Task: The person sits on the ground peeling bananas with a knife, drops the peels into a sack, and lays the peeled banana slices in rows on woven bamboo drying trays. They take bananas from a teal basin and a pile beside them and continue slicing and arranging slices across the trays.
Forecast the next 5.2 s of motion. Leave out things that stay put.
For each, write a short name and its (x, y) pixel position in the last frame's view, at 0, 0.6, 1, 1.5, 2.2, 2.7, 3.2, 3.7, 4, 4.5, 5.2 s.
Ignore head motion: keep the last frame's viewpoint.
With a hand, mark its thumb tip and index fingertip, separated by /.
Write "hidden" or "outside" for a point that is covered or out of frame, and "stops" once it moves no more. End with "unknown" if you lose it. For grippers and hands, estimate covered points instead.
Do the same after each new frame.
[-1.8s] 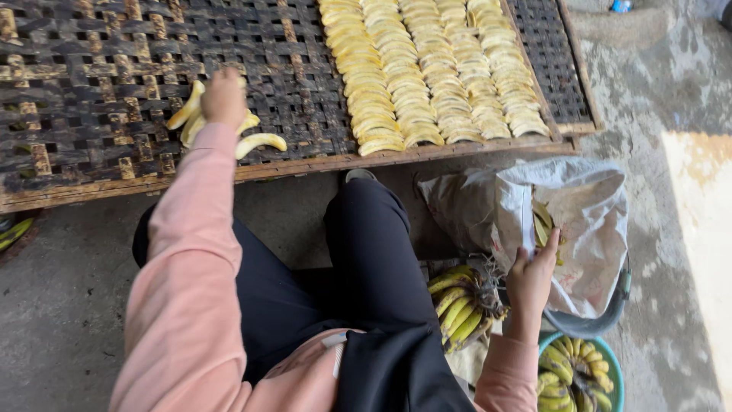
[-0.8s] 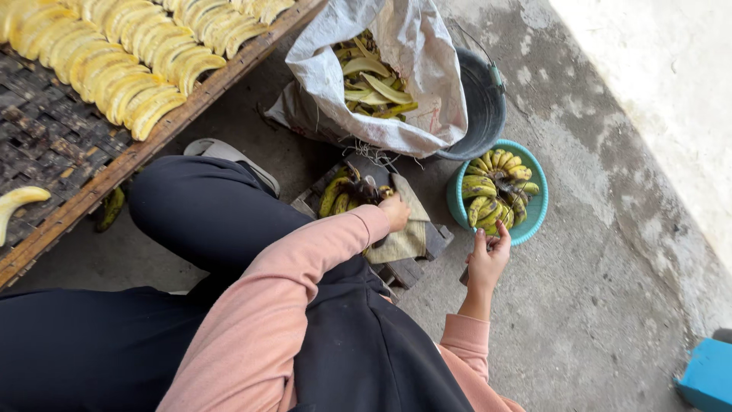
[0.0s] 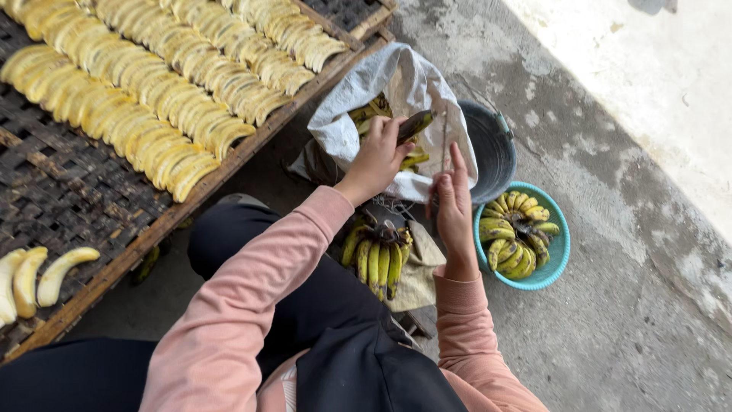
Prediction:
kitchen knife: (443, 160) (423, 110) (432, 105) (423, 132) (368, 119) (448, 59) (371, 121) (507, 54) (404, 95) (388, 94) (423, 82)
small dark-skinned banana: (409, 128) (399, 113) (401, 116) (317, 71) (369, 90) (362, 113) (347, 111) (368, 123) (373, 111) (371, 105) (373, 112)
strip of banana peel: hidden hidden hidden hidden hidden (427, 48) (445, 109) stops
left hand: (413, 142)/(405, 118) (391, 125)/(399, 100) (404, 125)/(409, 103) (322, 73)/(308, 52) (362, 95)/(377, 78) (350, 111)/(376, 98) (342, 95)/(353, 84) (371, 120)/(388, 117) (373, 116)/(382, 103) (374, 117)/(371, 100) (369, 102)/(381, 98)
right hand: (444, 175)/(456, 145) (421, 128)/(419, 113) (446, 102)/(416, 118) (439, 117)/(416, 125) (383, 143)/(374, 113) (447, 67)/(447, 37) (356, 135)/(365, 119) (473, 61)/(471, 59) (382, 113)/(390, 91) (375, 110)/(380, 98) (405, 97)/(404, 92)

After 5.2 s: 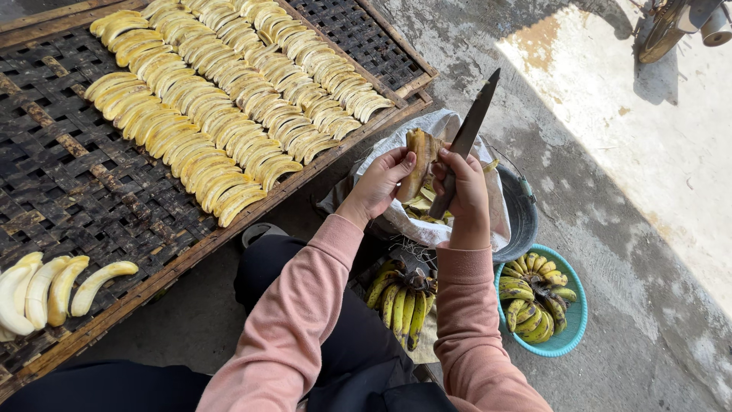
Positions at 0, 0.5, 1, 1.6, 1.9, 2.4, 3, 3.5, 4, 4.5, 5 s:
kitchen knife: (464, 142) (445, 148) (422, 153) (479, 138) (436, 169) (380, 175) (364, 183) (360, 177) (352, 157) (353, 142) (380, 138)
small dark-skinned banana: (414, 162) (416, 147) (390, 166) (391, 169) (394, 153) (363, 168) (361, 163) (360, 162) (361, 159) (365, 158) (368, 157)
left hand: (413, 154)/(422, 151) (417, 162)/(413, 146) (409, 160)/(420, 167) (401, 159)/(404, 155) (385, 137)/(400, 128) (339, 137)/(353, 138) (335, 119)/(350, 121) (338, 116)/(351, 120) (340, 119)/(351, 122) (354, 131)/(357, 121) (342, 120)/(376, 102)
right hand: (445, 153)/(445, 148) (424, 159)/(422, 156) (409, 175)/(406, 171) (462, 150)/(461, 149) (421, 183)/(431, 162) (380, 193)/(387, 168) (379, 203)/(372, 174) (374, 195)/(369, 166) (369, 181)/(365, 151) (369, 171)/(365, 143) (404, 157)/(385, 124)

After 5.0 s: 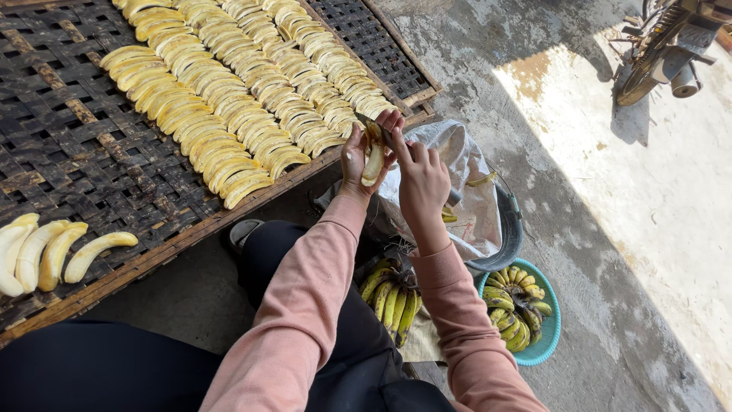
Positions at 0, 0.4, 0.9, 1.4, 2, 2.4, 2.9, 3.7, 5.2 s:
kitchen knife: (390, 140) (401, 109) (240, 108) (152, 98) (152, 91) (203, 45) (216, 41) (161, 37) (532, 282)
small dark-skinned banana: (374, 157) (341, 142) (202, 116) (135, 107) (125, 106) (97, 59) (126, 54) (122, 41) (123, 42)
left hand: (354, 120)/(388, 106) (332, 105)/(334, 102) (186, 74)/(189, 73) (135, 72)/(156, 74) (147, 93)/(164, 89) (129, 75)/(113, 47) (128, 83)/(137, 47) (116, 40)/(107, 30) (465, 150)/(473, 133)
right hand: (409, 160)/(397, 127) (389, 131)/(402, 108) (222, 134)/(224, 111) (178, 129)/(152, 94) (164, 112)/(145, 88) (187, 55)/(180, 40) (205, 57)/(199, 46) (136, 42)/(140, 39) (509, 279)/(519, 269)

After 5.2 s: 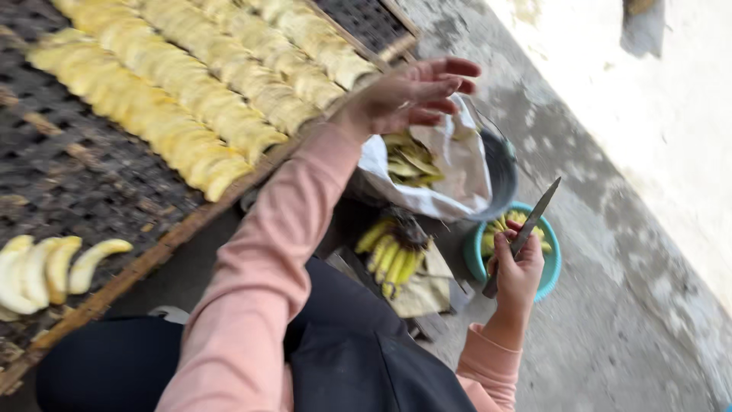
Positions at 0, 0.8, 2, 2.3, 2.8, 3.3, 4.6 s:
kitchen knife: (523, 235) (534, 296) (429, 135) (427, 132) (431, 147) (424, 98) hidden
yellow-green banana: hidden (411, 257) (394, 127) (391, 122) (363, 100) (400, 126) (383, 147)
left hand: (445, 107)/(452, 87) (401, 271)/(401, 272) (415, 146)/(418, 121) (410, 137)/(418, 121) (338, 90)/(342, 72) (391, 120)/(394, 108) (389, 129)/(379, 118)
right hand: (499, 234)/(509, 223) (514, 292)/(523, 284) (432, 159)/(437, 129) (428, 146)/(431, 130) (438, 134)/(425, 137) (405, 105)/(406, 102) (425, 112)/(424, 126)

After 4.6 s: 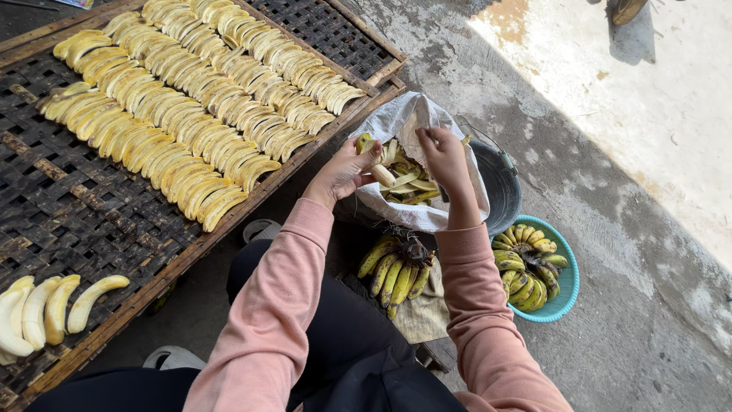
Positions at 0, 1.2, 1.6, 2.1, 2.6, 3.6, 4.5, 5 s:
kitchen knife: hidden (352, 179) (346, 173) (338, 170) (296, 152) (437, 190) (537, 260) (532, 269)
yellow-green banana: (375, 164) (339, 145) (334, 143) (332, 151) (296, 156) (40, 308) stops
left hand: (380, 146)/(372, 138) (322, 117)/(337, 112) (313, 113)/(331, 110) (316, 122)/(333, 119) (286, 126)/(295, 117) (131, 156)/(139, 154) (440, 245)/(445, 235) (437, 282)/(436, 269)
right hand: (415, 128)/(416, 141) (364, 200)/(365, 164) (361, 197)/(356, 164) (348, 176)/(344, 147) (307, 166)/(299, 130) (441, 210)/(458, 179) (530, 269)/(564, 256) (526, 282)/(552, 266)

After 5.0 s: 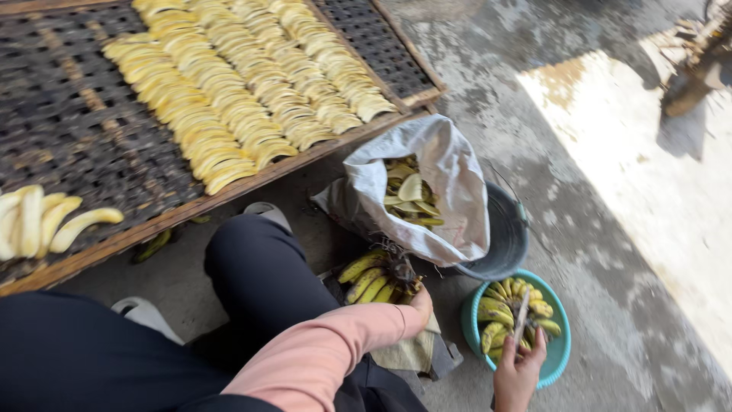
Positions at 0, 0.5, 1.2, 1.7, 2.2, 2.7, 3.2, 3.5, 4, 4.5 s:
kitchen knife: (519, 326) (516, 336) (480, 320) (582, 223) (457, 213) (428, 212) (428, 179) (433, 183) (448, 181) (435, 129)
brown-spotted banana: hidden (408, 308) (469, 261) (430, 209) (405, 191) (391, 182) (404, 141) (412, 137) (393, 127) (398, 156)
left hand: (420, 315)/(423, 302) (411, 301)/(419, 295) (473, 275)/(472, 256) (440, 225)/(432, 208) (412, 207)/(420, 179) (403, 199)/(412, 170) (408, 163)/(422, 149) (413, 164)/(428, 151) (384, 115)/(394, 107) (394, 134)/(407, 135)
right hand: (509, 338)/(541, 329) (510, 340)/(533, 331) (501, 299)/(517, 276) (608, 222)/(596, 197) (460, 215)/(464, 186) (433, 209)/(432, 180) (431, 191)/(443, 161) (437, 176)/(434, 161) (455, 166)/(442, 175) (413, 135)/(414, 136)

